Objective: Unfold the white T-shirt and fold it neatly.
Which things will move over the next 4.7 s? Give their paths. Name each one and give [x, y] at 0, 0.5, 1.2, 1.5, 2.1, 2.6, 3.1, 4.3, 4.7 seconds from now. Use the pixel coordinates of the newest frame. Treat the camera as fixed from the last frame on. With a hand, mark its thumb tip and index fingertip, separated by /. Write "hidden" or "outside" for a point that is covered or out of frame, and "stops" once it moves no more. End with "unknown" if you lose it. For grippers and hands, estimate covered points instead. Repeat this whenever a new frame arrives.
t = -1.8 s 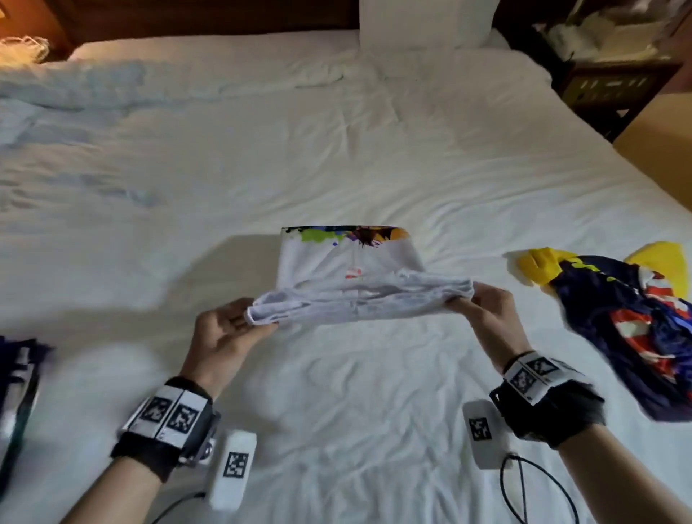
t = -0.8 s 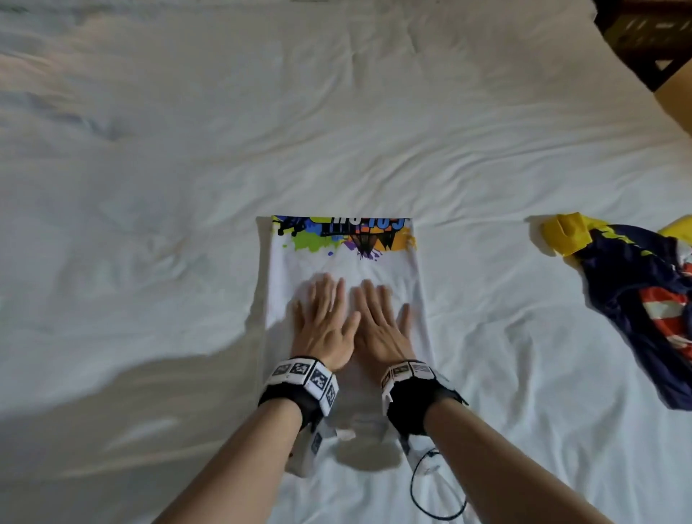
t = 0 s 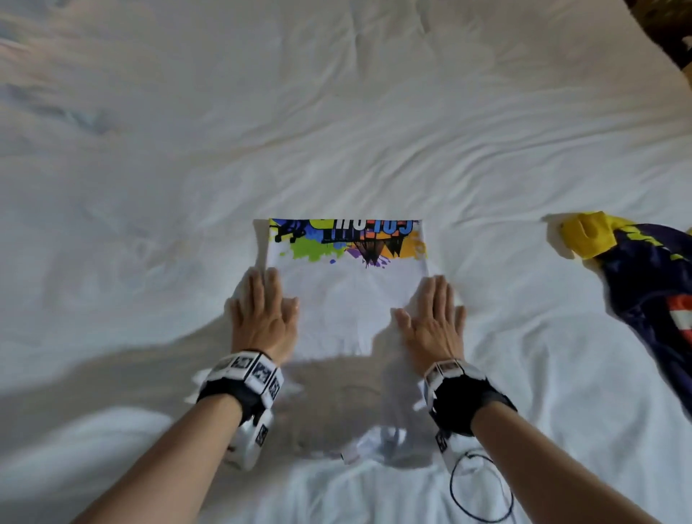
white T-shirt with colorful print: [348, 330] [351, 329] [352, 329] [368, 350] [478, 336] [475, 330] [374, 355] [392, 410] [395, 412]
left hand: [292, 299]/[270, 267] [268, 412]/[259, 431] [436, 340]/[475, 339] [442, 340]/[445, 337] [468, 256]/[443, 255] [414, 268]/[402, 275] [289, 395]/[285, 413] [313, 317]/[303, 311] [322, 388]/[292, 352]
right hand: [399, 307]/[429, 278] [414, 406]/[425, 411] [367, 434]/[375, 447] [391, 438]/[395, 443] [616, 344]/[604, 370] [454, 387]/[448, 399] [430, 376]/[430, 386] [481, 325]/[489, 321] [481, 401]/[516, 375]

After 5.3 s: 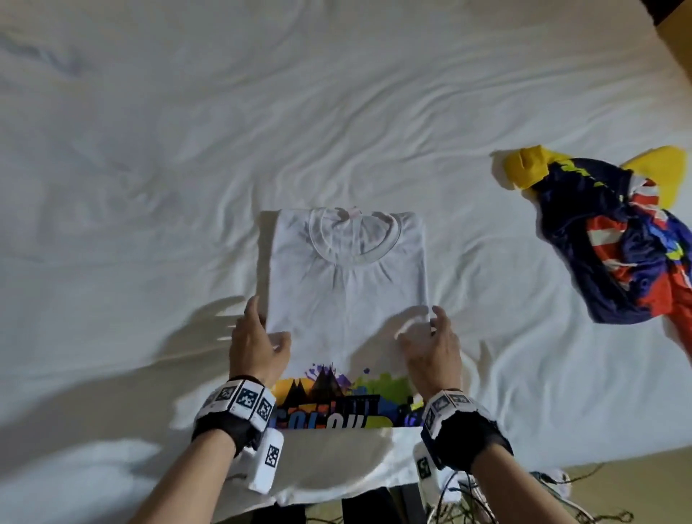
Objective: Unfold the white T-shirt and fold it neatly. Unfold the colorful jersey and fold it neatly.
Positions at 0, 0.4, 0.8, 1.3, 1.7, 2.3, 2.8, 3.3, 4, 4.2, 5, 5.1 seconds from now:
white T-shirt with colorful print: [346, 319] [349, 319] [315, 318] outside outside outside outside outside hidden hidden hidden hidden
red and blue jersey: [622, 240] [622, 240] [622, 240] [622, 240] [622, 240] [622, 240] [622, 240] [622, 240] [622, 240] [622, 240] [654, 242] outside
left hand: [286, 333]/[251, 295] [293, 330]/[303, 292] [251, 325]/[257, 279] outside outside outside outside outside [380, 203]/[381, 202] [510, 214]/[517, 214] [644, 177]/[644, 171] outside
right hand: [400, 336]/[433, 308] [408, 331]/[409, 282] [380, 336]/[371, 296] outside outside outside outside outside [447, 232]/[438, 219] [564, 266]/[578, 248] [642, 279]/[652, 266] outside

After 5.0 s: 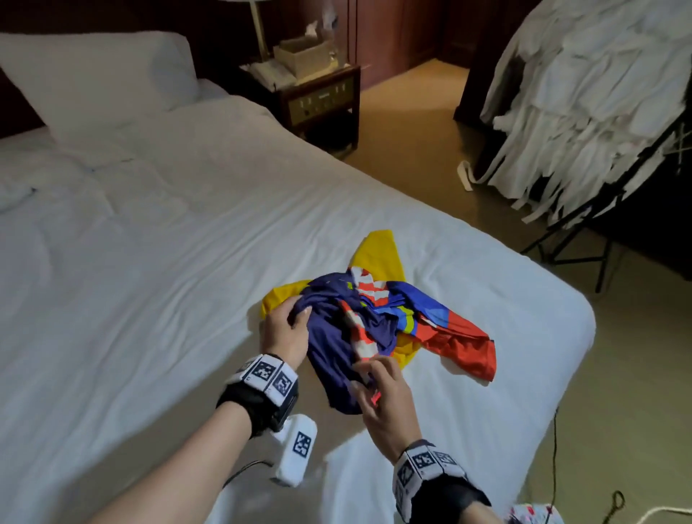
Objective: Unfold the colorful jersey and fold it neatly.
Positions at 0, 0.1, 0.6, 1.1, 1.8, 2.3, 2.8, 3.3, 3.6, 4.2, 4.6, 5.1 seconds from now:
left hand: [306, 309]/[308, 301] [290, 289]/[298, 275] unknown
right hand: [354, 384]/[351, 371] [343, 361]/[351, 320] unknown

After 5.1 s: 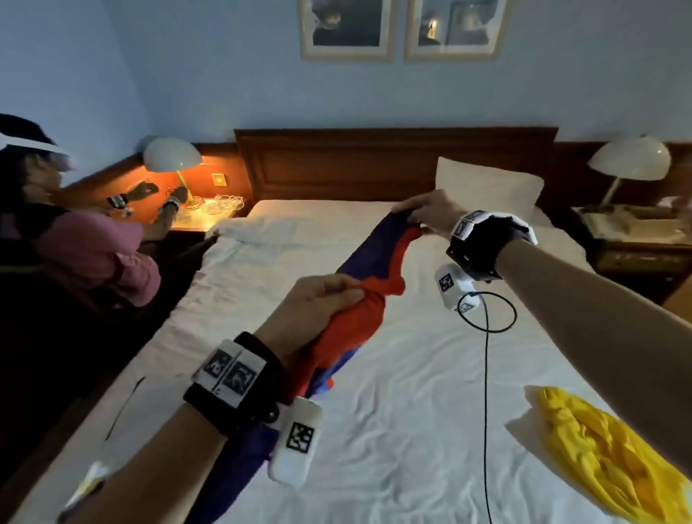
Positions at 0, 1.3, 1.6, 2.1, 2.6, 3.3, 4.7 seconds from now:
red and blue jersey: [330, 346] [404, 443] [417, 446] [429, 434] [424, 442] [388, 440] [389, 450]
left hand: [358, 297]/[366, 298] [474, 412]/[478, 416] [433, 364]/[416, 355] [452, 329]/[445, 324] [435, 365]/[432, 365] [333, 364]/[321, 364] [293, 399]/[289, 407]
right hand: [411, 224]/[394, 216] [497, 390]/[503, 385] [461, 374]/[466, 363] [481, 347]/[479, 354] [495, 359]/[496, 363] [385, 363]/[384, 360] outside

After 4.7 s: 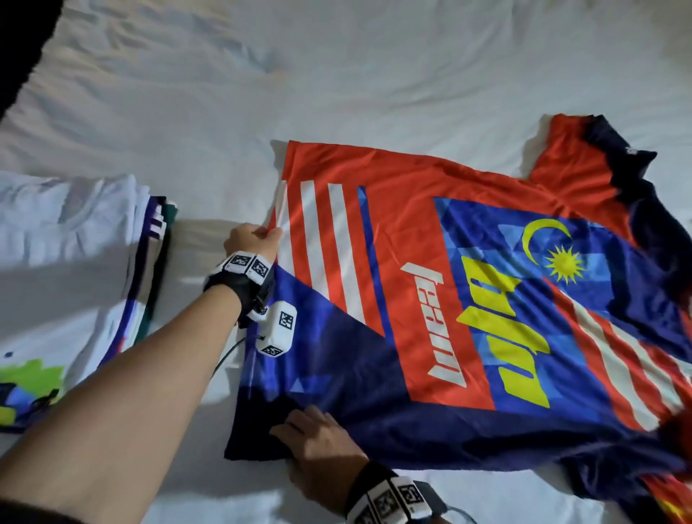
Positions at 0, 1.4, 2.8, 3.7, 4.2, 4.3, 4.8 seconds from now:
red and blue jersey: [460, 319] [466, 316] [446, 316] [489, 287] [500, 277] [498, 277] [508, 268]
left hand: [278, 228]/[272, 240] [614, 516]/[582, 515] [591, 369]/[557, 327] [547, 158]/[534, 160] [568, 117]/[544, 118] [568, 115]/[544, 119] [574, 143]/[564, 122]
right hand: [287, 468]/[271, 440] outside outside [683, 204]/[676, 205] [668, 127]/[658, 131] [662, 133]/[654, 144] [627, 143]/[620, 129]

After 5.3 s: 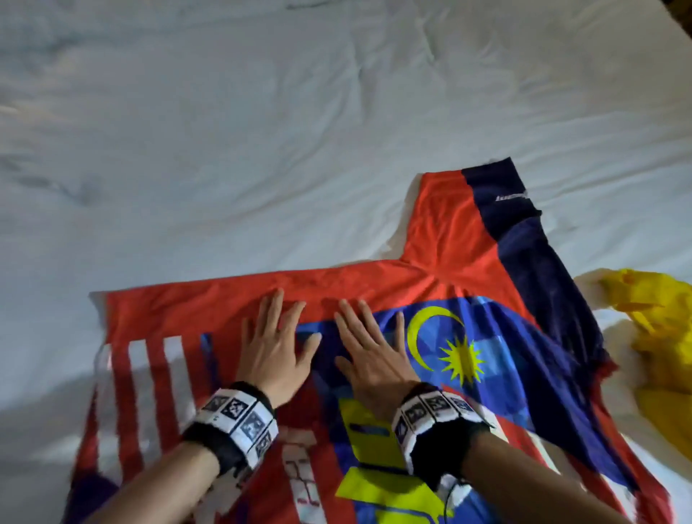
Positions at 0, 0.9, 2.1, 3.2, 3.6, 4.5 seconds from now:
red and blue jersey: [351, 432] [349, 492] [349, 492] [336, 454] [337, 398] [353, 397]
left hand: [316, 337]/[304, 307] [248, 448]/[222, 398] outside outside [379, 517]/[376, 511] outside
right hand: [341, 361]/[338, 317] [317, 453]/[335, 394] outside outside outside/[536, 498] outside

